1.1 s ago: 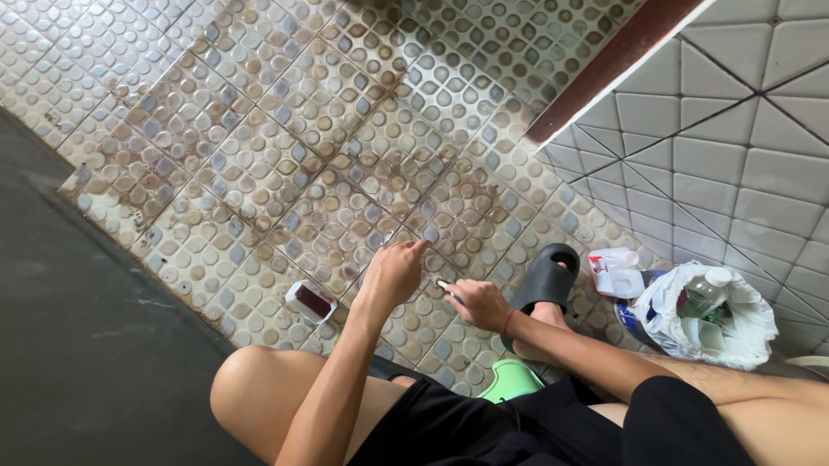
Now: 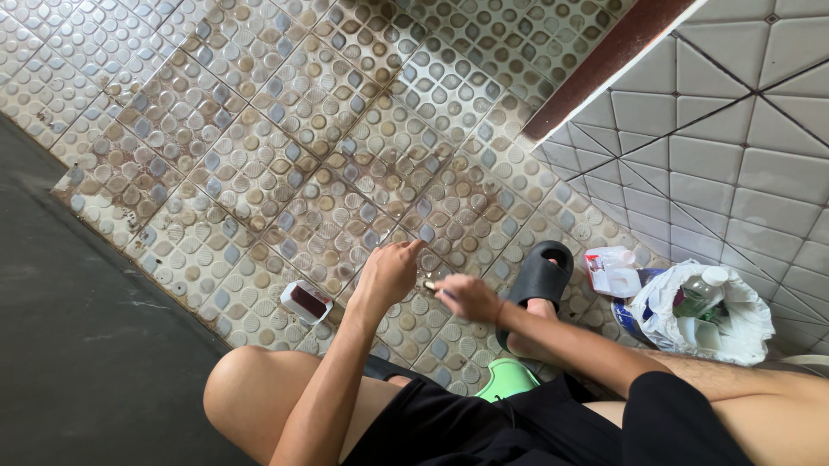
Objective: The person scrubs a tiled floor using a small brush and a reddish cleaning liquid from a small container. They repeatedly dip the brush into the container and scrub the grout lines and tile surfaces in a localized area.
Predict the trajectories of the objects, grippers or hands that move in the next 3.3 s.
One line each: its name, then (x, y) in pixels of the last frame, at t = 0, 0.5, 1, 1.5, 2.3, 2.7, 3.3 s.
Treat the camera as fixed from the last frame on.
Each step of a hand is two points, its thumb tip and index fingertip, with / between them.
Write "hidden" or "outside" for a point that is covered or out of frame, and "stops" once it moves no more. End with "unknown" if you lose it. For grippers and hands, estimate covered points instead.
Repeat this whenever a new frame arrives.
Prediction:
small brush with blue handle: (437, 289) (501, 180) (432, 270) (486, 183) (493, 176) (437, 244) (483, 172)
right hand: (441, 296)/(438, 290) (498, 186)/(501, 186) (438, 273)/(436, 270) (480, 196)/(486, 198) (502, 167)/(498, 167) (442, 240)/(436, 239) (491, 164)/(489, 170)

